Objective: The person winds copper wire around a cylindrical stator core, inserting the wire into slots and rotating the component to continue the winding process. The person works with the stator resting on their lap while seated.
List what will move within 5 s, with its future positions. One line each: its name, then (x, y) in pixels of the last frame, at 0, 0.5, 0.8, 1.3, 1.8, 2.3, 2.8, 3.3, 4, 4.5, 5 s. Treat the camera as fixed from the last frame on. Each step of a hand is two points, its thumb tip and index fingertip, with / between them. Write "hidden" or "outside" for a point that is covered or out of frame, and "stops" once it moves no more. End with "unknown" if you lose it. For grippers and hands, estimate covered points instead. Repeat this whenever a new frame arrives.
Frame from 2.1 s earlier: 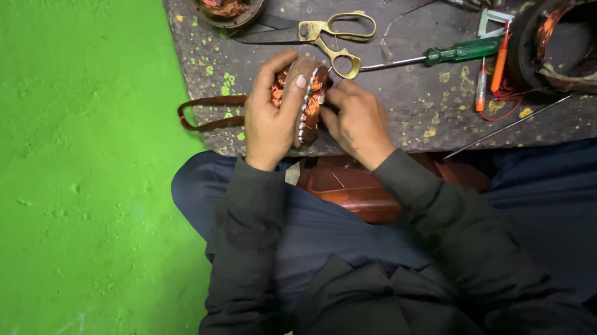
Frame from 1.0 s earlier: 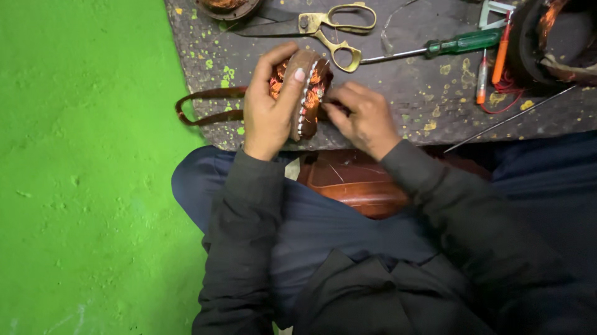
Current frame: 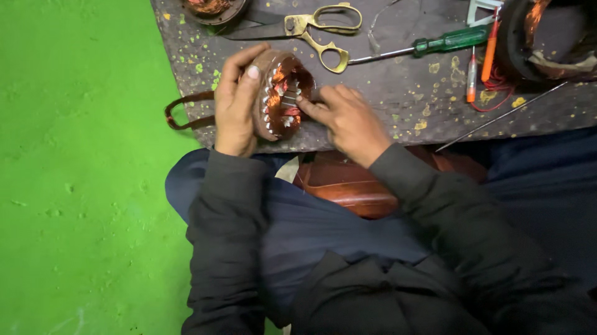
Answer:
stator core with copper windings: (282, 95) (275, 100) (288, 102) (287, 99) (281, 86) (280, 94) (280, 94) (289, 104) (296, 110) (297, 113) (305, 108)
long copper wire coil loop: (196, 110) (196, 110) (196, 110) (206, 107) (207, 121) (216, 120) (217, 120) (214, 119) (211, 124) (217, 119) (227, 114)
left hand: (253, 70)/(261, 49) (256, 75)/(255, 48) (262, 88)/(246, 56) (258, 133)/(263, 96) (266, 125)/(268, 101) (244, 138)/(238, 129) (193, 139)/(185, 131) (269, 132)/(264, 112) (285, 115)/(284, 99) (302, 118)/(299, 99) (298, 112)/(298, 100)
right hand: (329, 120)/(300, 98) (341, 110)/(310, 89) (345, 138)/(334, 118) (320, 134)/(309, 104) (327, 116)/(312, 94) (338, 128)/(325, 108) (346, 123)/(328, 108) (319, 122)/(309, 98) (325, 125)/(321, 101) (331, 126)/(319, 111) (341, 113)/(334, 101)

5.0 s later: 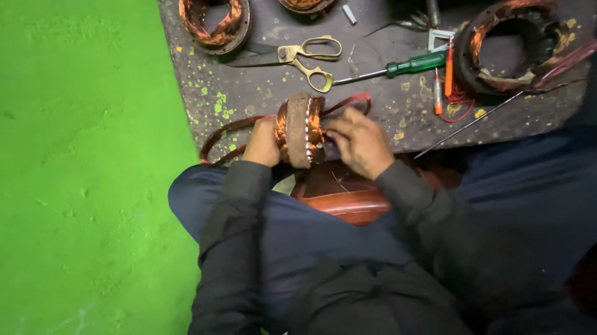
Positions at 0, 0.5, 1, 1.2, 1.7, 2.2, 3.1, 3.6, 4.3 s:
long copper wire coil loop: (231, 138) (229, 136) (230, 136) (229, 137) (227, 138) (228, 140) (243, 146) (237, 142) (231, 141)
left hand: (294, 136)/(294, 126) (282, 125)/(290, 117) (283, 128)/(292, 118) (284, 131)/(292, 120) (282, 118)/(294, 109) (289, 130)/(298, 118) (299, 132)/(299, 117) (293, 138)/(293, 120) (294, 135)/(295, 116)
right hand: (331, 134)/(325, 124) (329, 136)/(324, 124) (323, 144)/(322, 120) (327, 143)/(323, 122) (369, 129)/(351, 120) (322, 134)/(325, 125) (326, 128)/(329, 123) (326, 134)/(329, 124) (325, 129)/(328, 120)

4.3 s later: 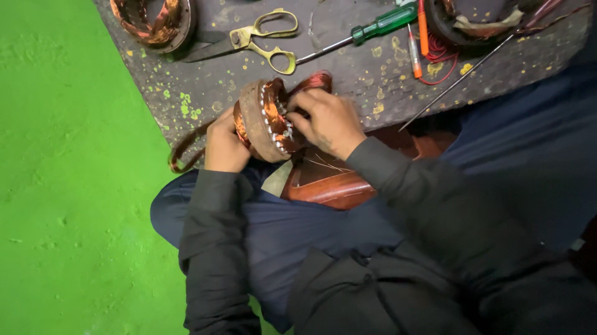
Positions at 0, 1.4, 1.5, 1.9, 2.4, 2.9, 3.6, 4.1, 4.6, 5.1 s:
stator core with copper windings: (267, 120) (268, 123) (265, 120) (262, 120) (258, 127) (262, 122) (264, 113) (262, 115) (252, 105) (261, 112)
long copper wire coil loop: (191, 146) (193, 148) (190, 147) (186, 139) (180, 142) (180, 140) (198, 136) (188, 128) (189, 135) (189, 135)
left hand: (260, 127)/(257, 107) (259, 122)/(256, 104) (256, 127)/(253, 104) (241, 144)/(246, 104) (232, 140)/(243, 119) (233, 147)/(241, 139) (173, 164)/(172, 146) (222, 163)/(211, 132) (279, 133)/(254, 117) (287, 143)/(254, 118)
right hand: (290, 116)/(293, 106) (292, 122)/(292, 113) (294, 122)/(292, 112) (310, 121)/(288, 114) (314, 129)/(283, 119) (321, 124)/(290, 116) (320, 117)/(293, 110) (311, 124)/(288, 111) outside outside

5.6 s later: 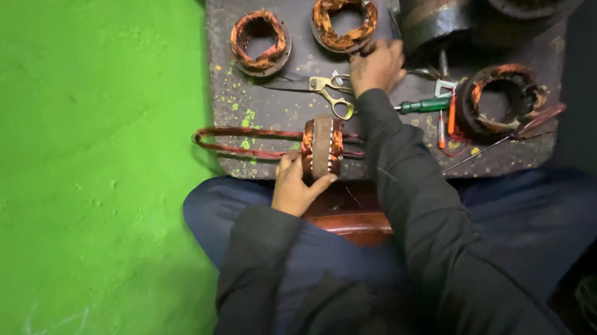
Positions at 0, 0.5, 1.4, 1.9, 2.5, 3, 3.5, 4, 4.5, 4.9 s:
stator core with copper windings: (323, 146) (322, 148) (347, 153) (347, 153) (347, 153) (347, 153) (347, 153) (330, 157) (334, 155) (335, 155)
small white insulation strip: (371, 64) (369, 66) (382, 223) (382, 220) (377, 213) (381, 211) (365, 183) (336, 161) stops
left hand: (334, 178)/(311, 151) (334, 184)/(307, 152) (377, 227)/(379, 215) (373, 220)/(373, 213) (372, 214)/(369, 208) (371, 213)/(368, 205) (308, 212)/(299, 200) (324, 193)/(302, 169) stops
right hand: (356, 61)/(370, 50) (372, 74)/(381, 71) (384, 228)/(382, 220) (390, 222)/(392, 215) (384, 216)/(380, 204) (384, 216)/(380, 205) (373, 188)/(372, 179) (342, 170)/(340, 160) stops

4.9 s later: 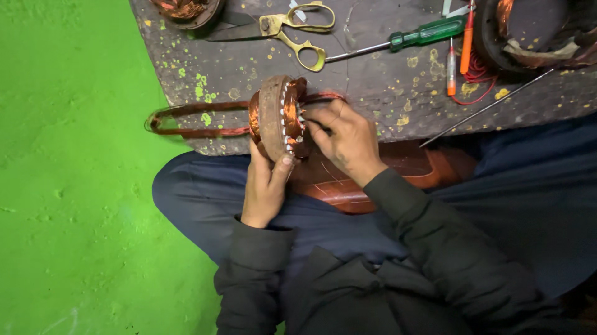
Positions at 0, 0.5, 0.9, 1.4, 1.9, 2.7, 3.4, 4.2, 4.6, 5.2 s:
stator core with copper windings: (278, 117) (279, 118) (279, 118) (279, 119) (285, 121) (284, 121) (281, 130) (277, 132) (291, 130) (307, 123)
long copper wire coil loop: (202, 119) (202, 119) (202, 119) (202, 119) (202, 119) (202, 119) (202, 119) (202, 119) (202, 119) (222, 118)
left hand: (288, 156)/(269, 127) (288, 155)/(266, 123) (289, 157)/(265, 126) (286, 153)/(265, 122) (289, 154)/(264, 122) (283, 149)/(266, 123) (287, 153)/(266, 127) (283, 154)/(267, 134) (306, 154)/(277, 134) (288, 145)/(284, 123)
right hand: (310, 124)/(308, 113) (311, 126)/(312, 116) (310, 125)/(310, 118) (309, 125)/(308, 116) (318, 129)/(308, 118) (332, 132)/(304, 118) (337, 136)/(305, 123) (330, 146)/(304, 124) (304, 157)/(300, 129) (325, 153)/(318, 124)

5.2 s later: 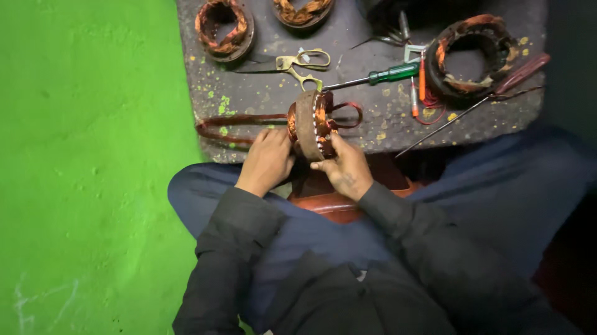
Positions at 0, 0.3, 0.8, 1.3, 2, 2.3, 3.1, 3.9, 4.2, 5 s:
stator core with copper windings: (312, 126) (317, 120) (319, 125) (311, 125) (310, 123) (309, 125) (303, 134) (306, 134) (311, 141) (307, 134)
long copper wire coil loop: (243, 128) (246, 127) (243, 134) (241, 136) (235, 134) (218, 133) (219, 147) (220, 147) (223, 154) (220, 148)
left hand: (291, 156)/(290, 138) (284, 143)/(273, 142) (217, 135)/(204, 143) (214, 142)/(201, 144) (200, 135)/(198, 129) (287, 124)/(291, 91) (305, 128)/(312, 109) (306, 122)/(305, 104) (296, 124)/(299, 108) (299, 123)/(297, 105)
right hand: (322, 161)/(317, 137) (320, 160)/(321, 134) (319, 164)/(323, 143) (301, 158)/(316, 150) (300, 158)/(323, 154) (298, 159)/(318, 148) (324, 123)/(335, 126) (330, 128)/(334, 127) (333, 133)/(338, 133) (489, 104)/(496, 98)

